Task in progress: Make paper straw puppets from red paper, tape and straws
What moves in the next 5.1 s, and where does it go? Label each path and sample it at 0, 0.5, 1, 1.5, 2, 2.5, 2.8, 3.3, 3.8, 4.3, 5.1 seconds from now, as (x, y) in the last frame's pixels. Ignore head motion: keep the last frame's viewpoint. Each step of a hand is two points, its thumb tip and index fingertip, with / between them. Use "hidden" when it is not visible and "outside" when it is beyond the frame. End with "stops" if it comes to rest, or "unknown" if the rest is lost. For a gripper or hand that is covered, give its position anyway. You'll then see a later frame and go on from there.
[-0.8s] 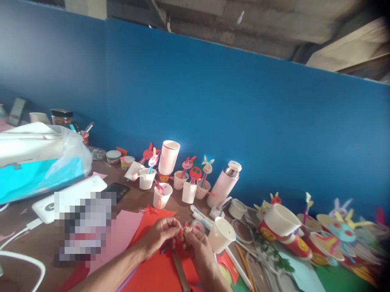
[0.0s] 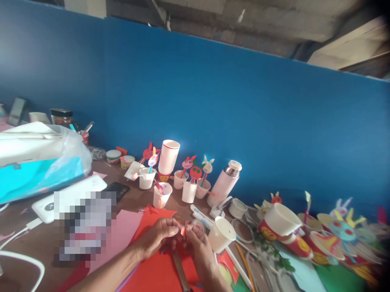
small red paper cutout: (182, 230) (182, 230) (178, 227) (179, 228) (182, 231) (182, 231) (180, 231) (177, 228) (177, 222) (175, 228) (178, 228)
left hand: (180, 228)/(179, 234) (182, 229)/(179, 237) (177, 226)/(175, 230) (181, 227)/(173, 231) (184, 232)/(179, 234) (182, 234)/(178, 236) (178, 235)/(176, 235) (174, 230)/(171, 230) (173, 228)/(171, 228) (172, 228)/(170, 227) (177, 229)/(174, 232)
right hand: (186, 226)/(184, 240) (186, 226)/(184, 241) (185, 228)/(184, 223) (184, 236)/(178, 238) (184, 232)/(181, 240) (185, 228)/(186, 241) (186, 227)/(188, 241) unknown

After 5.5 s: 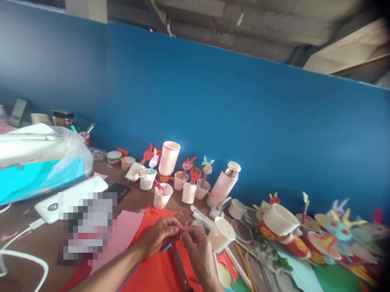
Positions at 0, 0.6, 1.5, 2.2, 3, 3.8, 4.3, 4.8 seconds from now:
clear tape roll: (197, 227) (197, 227) (197, 227) (197, 227) (197, 227) (189, 227) (183, 225) (180, 233)
small red paper cutout: (181, 230) (184, 228) (181, 235) (181, 233) (173, 225) (172, 226) hidden hidden
left hand: (182, 227)/(180, 232) (185, 229)/(181, 232) (183, 231)/(180, 232) (183, 232)/(181, 232) (175, 219)/(173, 221) (171, 225)/(171, 225) (172, 213)/(166, 224) (179, 218)/(181, 224)
right hand: (184, 231)/(183, 242) (186, 231)/(183, 241) (239, 274)/(234, 276) (249, 290)/outside (218, 278)/(219, 286) (193, 231)/(189, 225) (188, 233)/(185, 221) (190, 227)/(181, 227)

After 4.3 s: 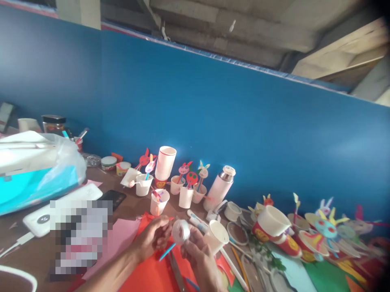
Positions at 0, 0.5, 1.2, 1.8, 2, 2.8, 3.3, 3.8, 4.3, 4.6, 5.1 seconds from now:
clear tape roll: (180, 232) (178, 240) (175, 242) (175, 245) (175, 245) (174, 242) (174, 246) (173, 245) (176, 248) stops
left hand: (170, 220)/(163, 231) (176, 225)/(179, 231) (175, 231)/(174, 239) (176, 236)/(173, 242) (176, 235)/(172, 241) (172, 230)/(174, 242) (173, 235)/(172, 240) (172, 233)/(172, 242) (174, 237)/(175, 246) stops
right hand: (186, 240)/(182, 228) (187, 234)/(179, 234) (181, 249)/(178, 237) (181, 256)/(180, 247) (181, 261)/(181, 249) (180, 252)/(180, 247) (179, 255)/(179, 253) (180, 254)/(177, 254) (181, 253)/(181, 256) (183, 250)/(183, 255) (181, 255)/(180, 250)

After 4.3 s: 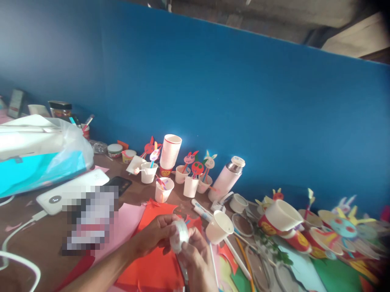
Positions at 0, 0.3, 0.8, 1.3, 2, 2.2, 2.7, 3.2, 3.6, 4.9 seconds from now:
clear tape roll: (179, 235) (180, 236) (180, 235) (180, 239) (179, 239) (178, 236) (182, 227) (185, 222) stops
left hand: (177, 225)/(178, 233) (178, 225)/(180, 231) (180, 225)/(178, 231) (181, 230)/(177, 235) (180, 229)/(177, 236) (179, 225)/(176, 234) (177, 216)/(175, 218) (180, 228)/(178, 230) (179, 228)/(180, 232) (175, 218)/(174, 227)
right hand: (184, 241)/(184, 243) (186, 237)/(186, 242) (184, 242)/(183, 237) (185, 251)/(184, 242) (184, 254)/(183, 245) (184, 249)/(182, 242) (179, 237)/(181, 240) (181, 230)/(183, 231) (182, 229)/(183, 232) (187, 229)/(186, 229)

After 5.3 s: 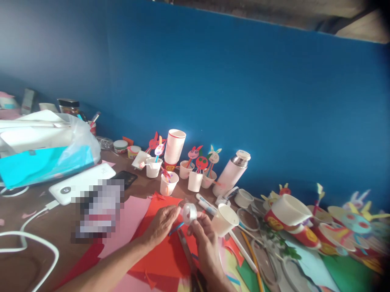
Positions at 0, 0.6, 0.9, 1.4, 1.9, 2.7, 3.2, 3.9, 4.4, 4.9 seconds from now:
clear tape roll: (189, 213) (190, 213) (190, 216) (187, 219) (187, 220) (185, 218) (187, 221) (182, 226) stops
left hand: (179, 208)/(170, 220) (185, 208)/(180, 219) (186, 209)/(176, 224) (185, 211)/(187, 209) (186, 212)/(187, 209) (185, 212)/(185, 212) (183, 223)/(189, 218) (187, 233)/(183, 231) (181, 233)/(184, 230) (179, 232)/(184, 230)
right hand: (194, 219)/(192, 219) (196, 219)/(198, 211) (199, 216)/(198, 213) (197, 219)/(194, 218) (192, 227)/(194, 219) (191, 223)/(187, 215) (196, 227)/(185, 220) (191, 235)/(185, 234) stops

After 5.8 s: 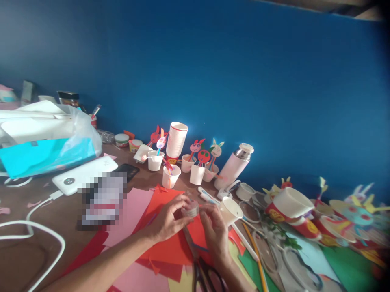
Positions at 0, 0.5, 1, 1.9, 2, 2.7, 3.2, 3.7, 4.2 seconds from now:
clear tape roll: (192, 211) (190, 208) (189, 204) (190, 206) (190, 206) (191, 208) (192, 211) (189, 205) (190, 202)
left hand: (195, 218)/(192, 215) (193, 219)/(192, 214) (191, 214)/(189, 209) (191, 215)/(190, 212) (191, 215)/(191, 212) (192, 218)/(191, 216) (193, 220)/(193, 216) (191, 214)/(189, 209) (190, 209)/(192, 203)
right hand: (202, 212)/(199, 213) (200, 213)/(198, 218) (198, 213)/(197, 213) (201, 216)/(198, 215) (200, 217)/(196, 214) (199, 216)/(196, 217) (196, 221)/(193, 222) (202, 217)/(198, 219) (201, 213)/(201, 220)

